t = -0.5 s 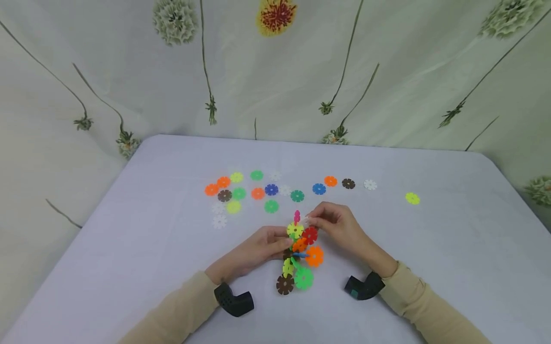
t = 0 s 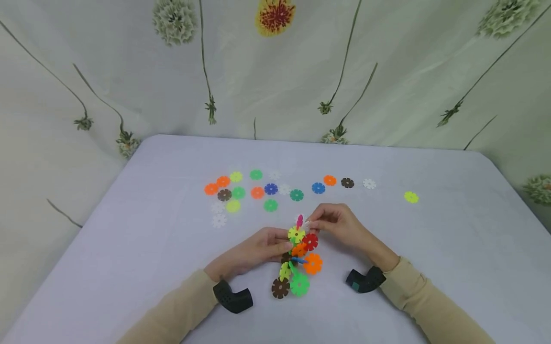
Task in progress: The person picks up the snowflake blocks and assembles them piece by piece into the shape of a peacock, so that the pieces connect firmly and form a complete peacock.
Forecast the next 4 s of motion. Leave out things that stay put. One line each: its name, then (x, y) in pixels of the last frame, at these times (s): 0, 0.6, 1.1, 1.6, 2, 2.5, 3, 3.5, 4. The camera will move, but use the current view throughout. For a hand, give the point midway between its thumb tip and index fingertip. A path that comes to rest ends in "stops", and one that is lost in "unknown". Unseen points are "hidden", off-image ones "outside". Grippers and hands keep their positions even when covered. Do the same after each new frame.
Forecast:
translucent snowflake block: (307, 222) (303, 219) (302, 221) (300, 227) (301, 219) (296, 216) (291, 218) (287, 218) (284, 217)
brown snowflake block: (347, 183) (347, 183) (347, 183) (347, 183) (347, 183) (347, 183) (349, 186) (301, 213) (296, 218)
left hand: (287, 245) (282, 232) (282, 235) (278, 231) (282, 228) (286, 232) (285, 234) (286, 234) (283, 228)

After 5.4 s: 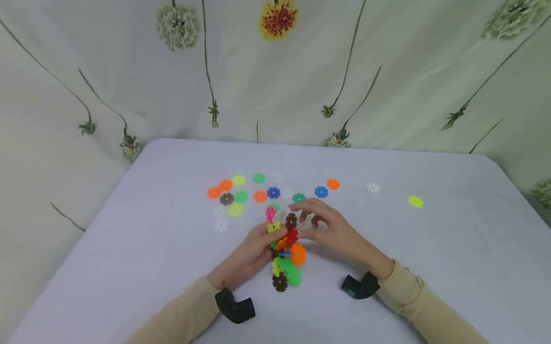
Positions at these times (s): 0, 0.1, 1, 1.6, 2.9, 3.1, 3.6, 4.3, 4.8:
orange snowflake block: (332, 184) (332, 184) (306, 225) (302, 233) (299, 226) (298, 223) (296, 223) (296, 221) (296, 212)
blue snowflake block: (321, 192) (321, 192) (321, 192) (321, 192) (319, 221) (309, 227) (302, 231) (299, 228) (302, 218)
right hand: (286, 216) (297, 199) (297, 226) (293, 236) (308, 221) (299, 231) (291, 236) (289, 231) (328, 200)

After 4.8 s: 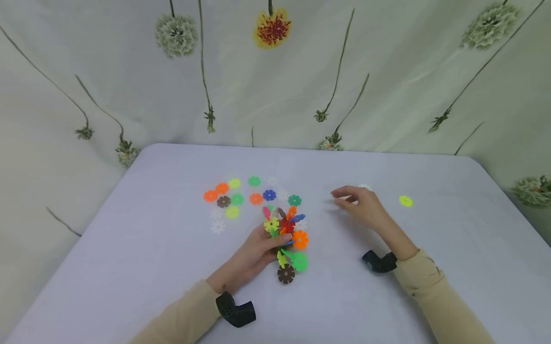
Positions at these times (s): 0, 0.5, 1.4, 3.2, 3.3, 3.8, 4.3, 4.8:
orange snowflake block: (292, 212) (293, 211) (294, 216) (293, 216) (295, 217) (296, 219) stops
blue snowflake block: (298, 218) (299, 217) (300, 223) (297, 224) (299, 225) (300, 227) stops
white snowflake block: (364, 186) (361, 192) (306, 232) (301, 236) (303, 238) (305, 241) (306, 242) (306, 249)
yellow snowflake block: (405, 201) (405, 201) (405, 201) hidden (404, 199) (344, 207) (304, 232) (301, 237)
right hand: (322, 201) (351, 193) (296, 236) unknown

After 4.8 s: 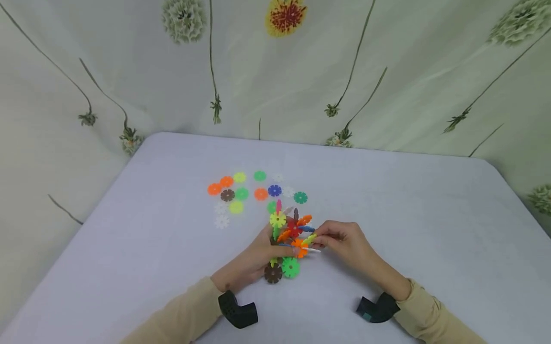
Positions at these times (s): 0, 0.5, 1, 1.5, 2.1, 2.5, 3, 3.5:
multicolored snowflake block assembly: (287, 242) (279, 229) (280, 228) (267, 219) (280, 227) (281, 228) (281, 228) (276, 227)
brown snowflake block: (296, 215) (279, 202) (279, 201) (279, 200) (280, 199) (283, 201) (283, 202) (276, 198)
orange snowflake block: (305, 221) (289, 201) (289, 202) (273, 192) (292, 202) (295, 206) (295, 207) (286, 202)
blue snowflake block: (308, 229) (293, 208) (294, 208) (279, 197) (298, 212) (300, 216) (300, 216) (292, 212)
yellow snowflake block: (309, 240) (299, 215) (300, 214) (283, 204) (299, 220) (299, 223) (300, 225) (294, 221)
dark green snowflake block: (300, 197) (300, 197) (302, 204) (303, 219) (306, 242) (305, 244) (304, 243) (297, 246)
left hand: (285, 231) (275, 216) (275, 214) (262, 213) (276, 220) (278, 225) (279, 227) (278, 217)
right hand: (302, 241) (294, 194) (293, 205) (293, 217) (297, 243) (296, 242) (295, 242) (288, 246)

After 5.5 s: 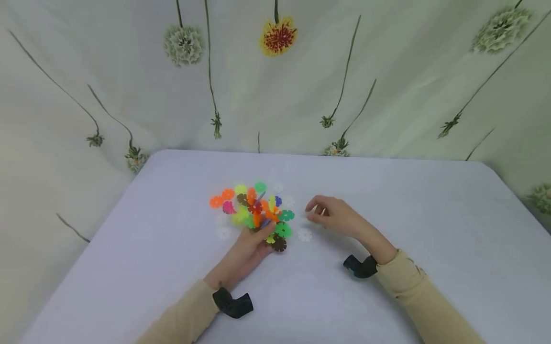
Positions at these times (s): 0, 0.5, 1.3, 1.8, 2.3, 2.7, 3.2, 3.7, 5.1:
brown snowflake block: (243, 200) (253, 196) (257, 199) (259, 200) (244, 195) (245, 195) (254, 197) (257, 197) (241, 193)
orange snowflake block: (251, 195) (262, 193) (267, 197) (270, 199) (252, 190) (254, 190) (263, 194) (265, 195) (249, 188)
blue snowflake block: (261, 197) (272, 197) (275, 201) (277, 201) (275, 200) (273, 198) (271, 196) (274, 199) (259, 189)
yellow snowflake block: (272, 204) (281, 205) (286, 209) (279, 204) (272, 199) (274, 199) (281, 202) (281, 203) (266, 195)
dark green snowflake block: (287, 216) (293, 218) (296, 226) (297, 228) (285, 214) (286, 213) (292, 218) (293, 218) (281, 207)
white snowflake block: (305, 234) (310, 231) (299, 245) (297, 243) (291, 233) (292, 233) (294, 237) (295, 240) (286, 228)
translucent snowflake block: (288, 202) (288, 202) (288, 202) (288, 202) (288, 202) (289, 207) (295, 226) (295, 227) (308, 211)
left hand: (266, 217) (271, 223) (273, 224) (275, 225) (267, 221) (266, 219) (269, 222) (273, 226) (262, 219)
right hand: (294, 222) (296, 236) (289, 247) (286, 246) (280, 199) (282, 207) (291, 225) (288, 228) (302, 212)

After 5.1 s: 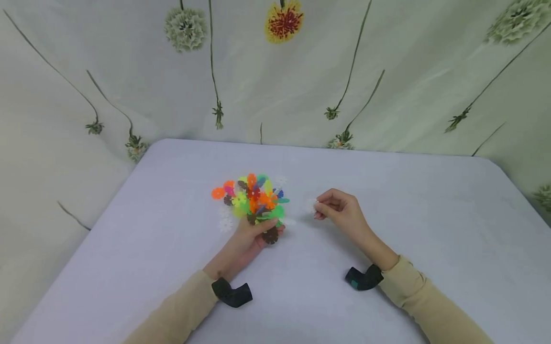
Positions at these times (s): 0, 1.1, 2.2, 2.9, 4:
multicolored snowflake block assembly: (259, 205) (268, 212) (270, 214) (263, 207) (246, 203)
brown snowflake block: (243, 185) (257, 189) (260, 189) (250, 187) hidden
orange snowflake block: (251, 181) (267, 185) (270, 187) (258, 183) (231, 183)
blue snowflake block: (261, 182) (274, 189) (278, 192) (267, 185) (241, 181)
yellow snowflake block: (268, 188) (281, 194) (284, 199) (274, 191) (250, 184)
dark green snowflake block: (283, 201) (294, 209) (295, 214) (288, 204) hidden
white snowflake block: (288, 222) (296, 231) (297, 237) (293, 228) (279, 207)
translucent snowflake block: (311, 205) (296, 214) (296, 223) (293, 213) (275, 196)
left hand: (263, 212) (271, 217) (275, 223) (269, 214) (251, 205)
right hand: (304, 206) (292, 216) (292, 225) (293, 205) (263, 195)

